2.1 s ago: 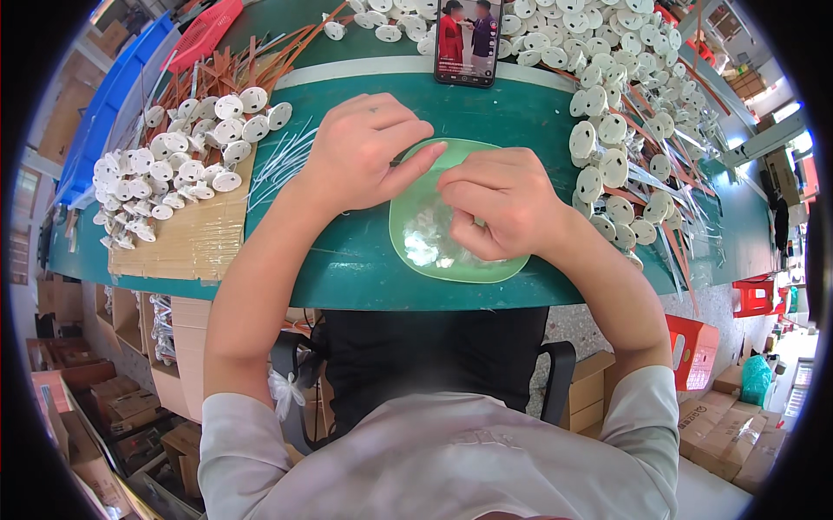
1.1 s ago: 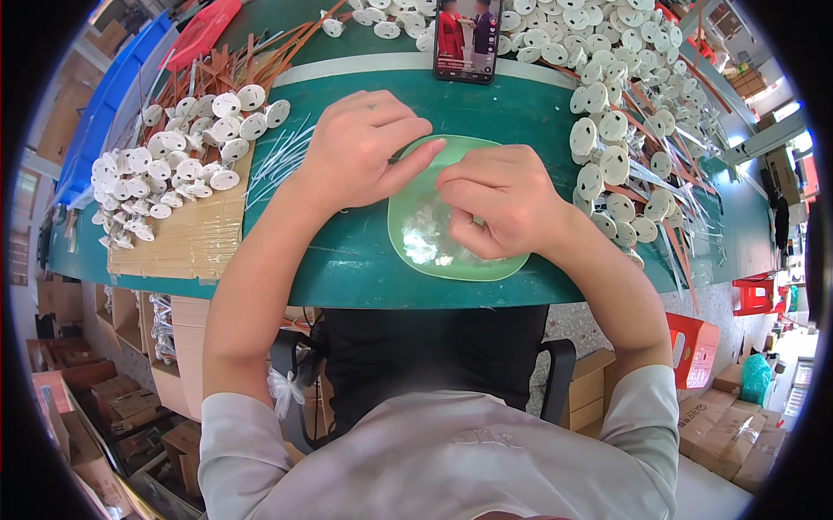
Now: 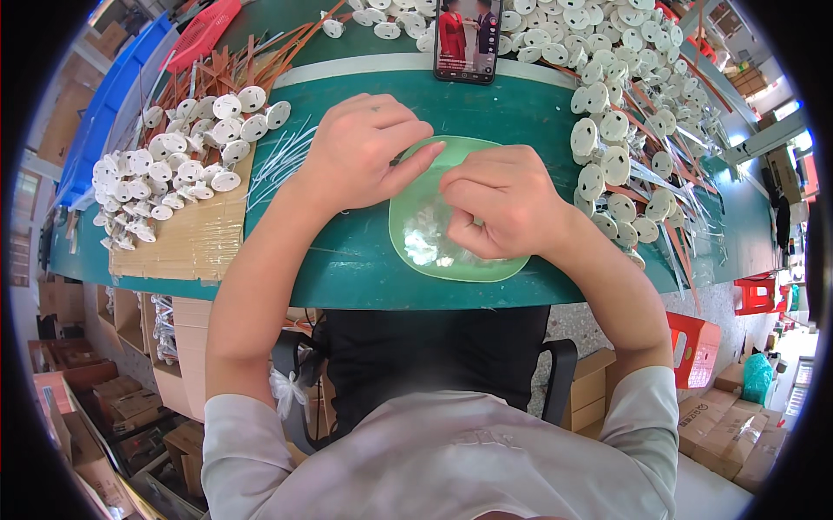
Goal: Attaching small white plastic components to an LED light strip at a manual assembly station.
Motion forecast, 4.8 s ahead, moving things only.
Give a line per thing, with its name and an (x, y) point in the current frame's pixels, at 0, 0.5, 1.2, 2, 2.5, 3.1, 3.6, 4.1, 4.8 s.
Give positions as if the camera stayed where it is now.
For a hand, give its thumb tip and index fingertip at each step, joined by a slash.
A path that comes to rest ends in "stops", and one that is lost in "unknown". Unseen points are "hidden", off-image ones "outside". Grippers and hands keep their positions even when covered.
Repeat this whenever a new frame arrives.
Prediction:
LED strip with round white base: hidden hidden hidden hidden hidden hidden (673, 148) (557, 116) (430, 46)
left hand: (431, 148)/(422, 137) (432, 149)/(421, 138) (433, 149)/(422, 140) (426, 148)/(419, 137) (435, 152)/(426, 146) (434, 152)/(426, 143) (436, 152)/(426, 143) (450, 150)/(479, 92) (446, 128)/(464, 106)
right hand: (472, 206)/(462, 198) (449, 196)/(440, 180) (451, 190)/(450, 188) (466, 167)/(480, 168) (687, 160)/(691, 152) (662, 147)/(666, 141) (672, 142)/(675, 137) (597, 115)/(586, 107) (452, 149)/(456, 130)

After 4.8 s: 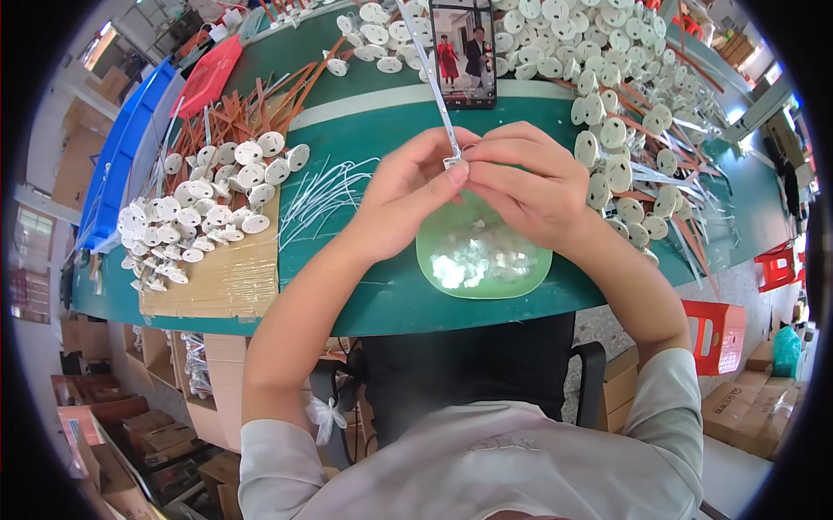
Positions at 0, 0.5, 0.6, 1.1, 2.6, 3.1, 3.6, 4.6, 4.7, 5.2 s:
LED strip with round white base: (433, 86) (394, 96) (404, 102) (398, 91) (370, 101) (355, 98) (330, 134) (347, 149) stops
left hand: (458, 162)/(472, 137) (450, 195)/(452, 114) (453, 198)/(454, 115) (452, 195)/(449, 107) (448, 181)/(447, 137) (446, 174)/(442, 134) (439, 163)/(426, 113) (451, 192)/(443, 128) (450, 192)/(442, 127) (453, 183)/(440, 131)
right hand: (465, 180)/(467, 163) (480, 186)/(476, 169) (480, 187)/(477, 170) (478, 186)/(469, 175) (465, 231)/(445, 224) (463, 224)/(455, 216) (470, 172)/(458, 145) (471, 176)/(465, 165) stops

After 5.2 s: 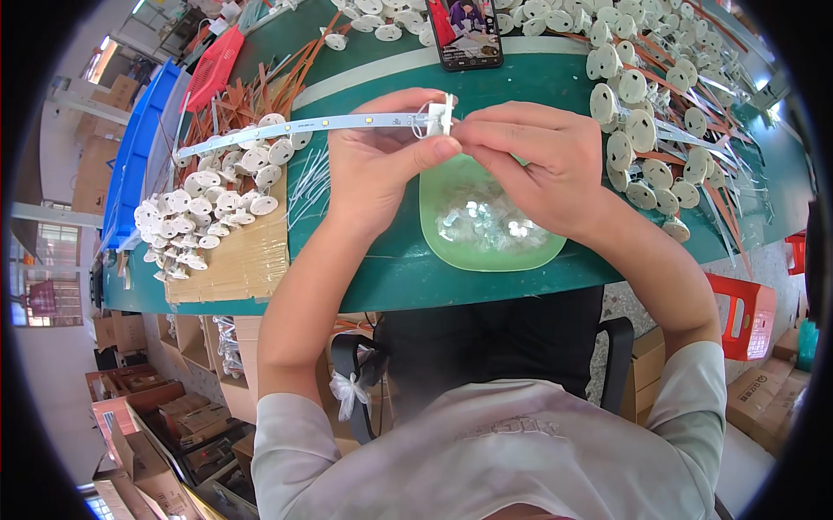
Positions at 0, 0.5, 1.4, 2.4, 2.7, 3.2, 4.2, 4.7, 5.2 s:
LED strip with round white base: (325, 123) (348, 122) (331, 43) (221, 131) stops
LED strip with round white base: hidden hidden hidden hidden hidden hidden (684, 72) (526, 32) (407, 48)
left hand: (451, 145)/(435, 92) (447, 153)/(442, 88) (376, 71)/(344, 30) outside/(219, 493) outside/(213, 493) (373, 88)/(328, 128) (435, 123)/(402, 150) (482, 185)/(523, 185) (452, 124)/(473, 125)
right hand: (474, 142)/(460, 131) (474, 144)/(467, 134) (466, 144)/(465, 133) (468, 171)/(465, 166) (463, 171)/(464, 167) (475, 159)/(477, 158) (678, 54)/(673, 43) (539, 75)/(528, 75) (478, 143)/(474, 121)

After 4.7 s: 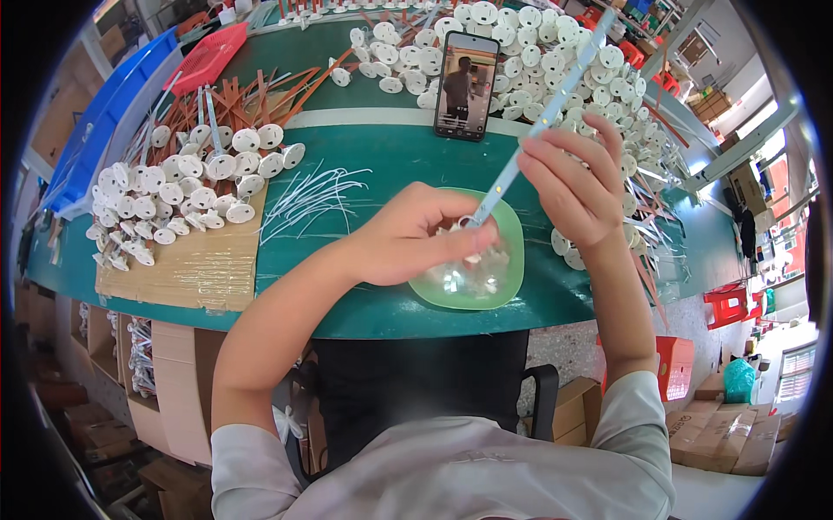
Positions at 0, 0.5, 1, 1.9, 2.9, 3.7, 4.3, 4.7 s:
LED strip with round white base: (536, 130) (439, 112) (422, 120) (429, 116) (374, 93) (374, 119) (365, 119) (375, 125)
left hand: (485, 232)/(500, 239) (459, 183)/(467, 186) (454, 210)/(467, 176) (451, 208)/(463, 179) (446, 191)/(445, 154) (450, 239)/(468, 180) (448, 237)/(463, 176) (449, 245)/(468, 181)
right hand: (531, 160)/(527, 160) (467, 201)/(476, 184) (470, 206)/(479, 191) (478, 201)/(474, 188) (448, 263)/(437, 254) (448, 215)/(443, 200) (446, 214)/(432, 201) (443, 217)/(435, 204)

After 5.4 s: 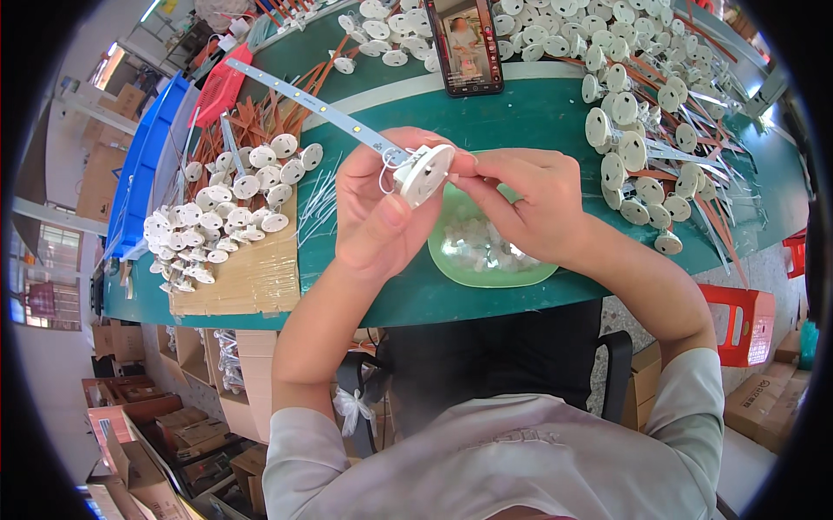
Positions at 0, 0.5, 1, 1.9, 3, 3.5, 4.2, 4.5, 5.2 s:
LED strip with round white base: (336, 118) (333, 122) (339, 126) (339, 182) (276, 84) (223, 134) (233, 144) stops
LED strip with round white base: hidden hidden hidden hidden hidden hidden hidden (670, 171) (522, 69)
left hand: (377, 221)/(427, 137) (322, 224)/(403, 133) (356, 224)/(415, 132) (461, 211)/(451, 119) (342, 134)/(347, 111) (245, 156)/(222, 160) (409, 119)/(401, 116) (422, 118)/(411, 128) (472, 186)/(513, 175)
right hand: (462, 183)/(457, 166) (461, 189)/(460, 177) (470, 184)/(469, 176) (486, 174)/(485, 171) (481, 162)/(477, 159) (475, 159)/(480, 155) (620, 139)/(619, 120) (663, 159)/(657, 137) (531, 141)/(495, 123)

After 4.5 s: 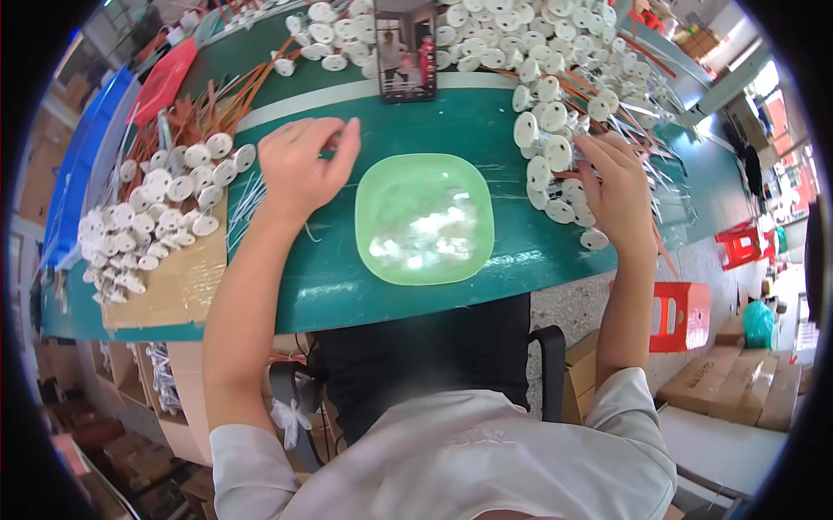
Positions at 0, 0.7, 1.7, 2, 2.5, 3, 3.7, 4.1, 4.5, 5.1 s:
LED strip with round white base: (592, 173) (454, 77) (326, 98) (340, 102) (257, 79) (275, 85) (274, 103) (255, 110) (251, 123) (274, 179)
left hand: (351, 122)/(341, 132) (398, 186)/(438, 176) (379, 180)/(393, 133) (381, 187)/(396, 132) (353, 136)/(343, 85) (369, 147)/(362, 99) (394, 203)/(405, 143) (392, 195)/(401, 136) (397, 200)/(403, 141) (390, 187)/(379, 107)
right hand: (585, 162)/(580, 142) (456, 145)/(424, 126) (407, 176)/(400, 156) (406, 180)/(401, 156) (419, 199)/(414, 174) (415, 225)/(408, 222) (417, 144)/(410, 136) (418, 142)/(413, 133) (421, 142)/(413, 134) (426, 157)/(429, 154)

